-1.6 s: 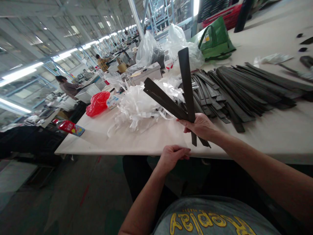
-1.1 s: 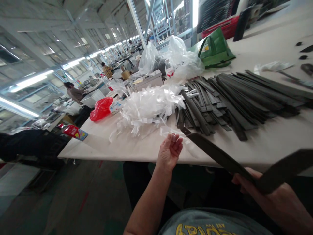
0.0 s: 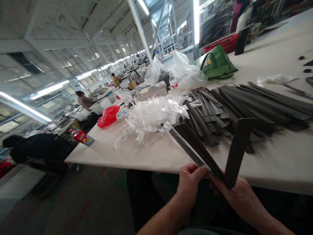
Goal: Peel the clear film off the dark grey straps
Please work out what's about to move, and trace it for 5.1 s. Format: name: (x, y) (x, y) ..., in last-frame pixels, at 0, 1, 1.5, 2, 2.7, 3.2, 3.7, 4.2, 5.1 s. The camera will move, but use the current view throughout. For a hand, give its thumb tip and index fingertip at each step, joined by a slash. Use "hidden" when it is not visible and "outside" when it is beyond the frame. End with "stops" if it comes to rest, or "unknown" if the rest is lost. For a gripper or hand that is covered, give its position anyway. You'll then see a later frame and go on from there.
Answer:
bunch of dark grey straps: (221, 174) (223, 169) (258, 155) (310, 133) (205, 151) (197, 153) (197, 157) (198, 160) (226, 185)
clear film sleeve: (186, 148) (208, 163) hidden hidden hidden hidden hidden hidden hidden
clear film sleeve: hidden (179, 139) (179, 139) (179, 139) (180, 150) (177, 151) (182, 159) (190, 163) (171, 141)
left hand: (203, 164)/(205, 168) (197, 164)/(197, 161) (183, 164)/(185, 158) (199, 169)/(199, 166) (195, 172)/(198, 172) (191, 174)/(194, 174) (190, 168)/(192, 176) (198, 170)/(201, 175) (176, 143)/(178, 145)
right hand: (210, 176)/(211, 185) (222, 171)/(223, 185) unknown

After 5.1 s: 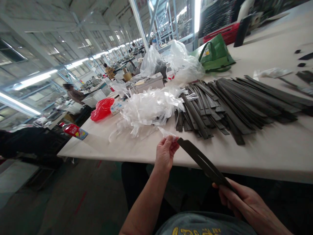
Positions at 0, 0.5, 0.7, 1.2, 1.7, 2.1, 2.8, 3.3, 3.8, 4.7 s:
bunch of dark grey straps: (216, 175) (213, 175) (212, 173) (209, 174) (205, 182) (212, 177) (211, 177) (209, 175) (209, 176) (203, 163)
clear film sleeve: (165, 133) (165, 134) (165, 133) (166, 134) (166, 135) (165, 135) (165, 135) (164, 138) (155, 142) (182, 152)
left hand: (171, 135)/(172, 138) (171, 138)/(172, 139) (170, 137)/(171, 139) (173, 140)/(173, 142) (172, 141)/(173, 143) (171, 141)/(172, 142) (170, 141)/(171, 142) (171, 144)/(171, 144) (173, 153)/(172, 154) (194, 157)/(196, 160)
right hand: (218, 186)/(214, 191) (217, 187)/(213, 186) (218, 186)/(214, 184) (216, 189)/(212, 187) (212, 195)/(211, 199) (215, 188)/(219, 199) (214, 188)/(215, 195) (211, 186)/(211, 189) (212, 188)/(211, 186) (202, 172)/(204, 178)

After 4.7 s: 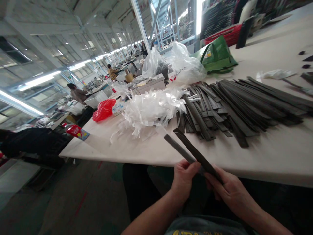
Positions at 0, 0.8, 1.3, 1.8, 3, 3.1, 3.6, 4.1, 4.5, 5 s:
bunch of dark grey straps: (205, 166) (204, 164) outside (290, 136) (198, 141) (194, 141) (195, 143) (199, 148) (231, 165) (227, 180)
clear film sleeve: (185, 154) (200, 166) hidden hidden hidden hidden hidden hidden hidden hidden
clear film sleeve: hidden hidden hidden hidden (188, 145) (185, 148) (196, 163) (200, 165) (175, 134) (175, 132)
left hand: (196, 160)/(198, 163) (191, 154)/(192, 155) (199, 163)/(198, 160) (181, 134)/(181, 136) (198, 157)/(197, 161) (198, 159)/(198, 161) (196, 158)/(198, 164) (204, 166)/(205, 170) (186, 144)/(186, 148) (186, 140)/(187, 142)
right hand: (205, 175)/(207, 181) (206, 173)/(208, 181) outside (272, 138)/(265, 145) (193, 147)/(194, 151) (189, 150)/(191, 151) (195, 152)/(198, 156) (197, 153)/(201, 159) (229, 171)/(222, 179) (228, 189)/(225, 198)

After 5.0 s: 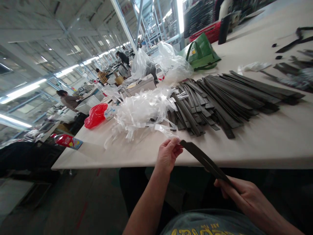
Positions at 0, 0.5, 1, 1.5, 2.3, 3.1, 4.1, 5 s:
bunch of dark grey straps: (218, 172) (214, 173) (208, 175) (206, 173) (213, 174) (208, 173) (207, 151) (236, 119)
clear film sleeve: (165, 131) (161, 133) (160, 135) (161, 134) (160, 135) (161, 135) (186, 163) (203, 133)
left hand: (176, 138)/(177, 140) (177, 142)/(177, 143) (171, 142)/(172, 142) (169, 141)/(172, 142) (165, 139)/(169, 140) (169, 141)/(172, 141) (170, 165)/(177, 167) (186, 149)/(185, 147)
right hand: (219, 181)/(217, 190) (215, 182)/(214, 189) (207, 184)/(209, 195) (210, 183)/(214, 197) (212, 181)/(213, 196) (209, 181)/(211, 191) (203, 155)/(202, 170) (226, 111)/(228, 128)

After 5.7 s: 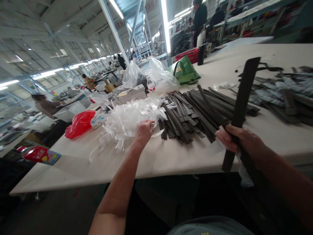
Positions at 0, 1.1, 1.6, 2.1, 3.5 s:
bunch of dark grey straps: (235, 127) (213, 142) hidden hidden (155, 193)
clear film sleeve: hidden (193, 178) (102, 181) outside (132, 190)
left hand: (154, 127)/(155, 124) (197, 177)/(196, 179) (96, 180)/(100, 180) (104, 217)/(105, 218) (145, 199)/(150, 190)
right hand: (224, 124)/(229, 140) (206, 143)/(216, 159) unknown

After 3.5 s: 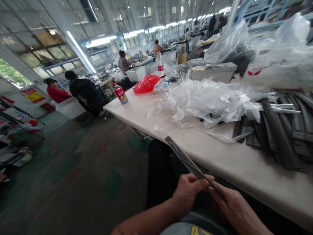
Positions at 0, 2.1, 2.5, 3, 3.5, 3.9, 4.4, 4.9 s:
bunch of dark grey straps: (205, 179) hidden outside (293, 196) (300, 207) outside (306, 211) outside
clear film sleeve: (228, 138) (242, 137) (274, 173) (267, 181) (267, 188) (277, 189) (272, 191) (270, 177)
left hand: (204, 177)/(206, 174) (236, 145)/(235, 138) (254, 161)/(255, 164) (246, 168)/(245, 171) (247, 170)/(248, 174) (254, 174)/(252, 176) (251, 176)/(249, 178) (247, 166)/(256, 166)
right hand: (208, 189)/(211, 201) outside outside (283, 195)/(280, 202) (289, 206)/(287, 207) outside/(292, 210) (297, 210)/(288, 207) (309, 205)/(298, 212)

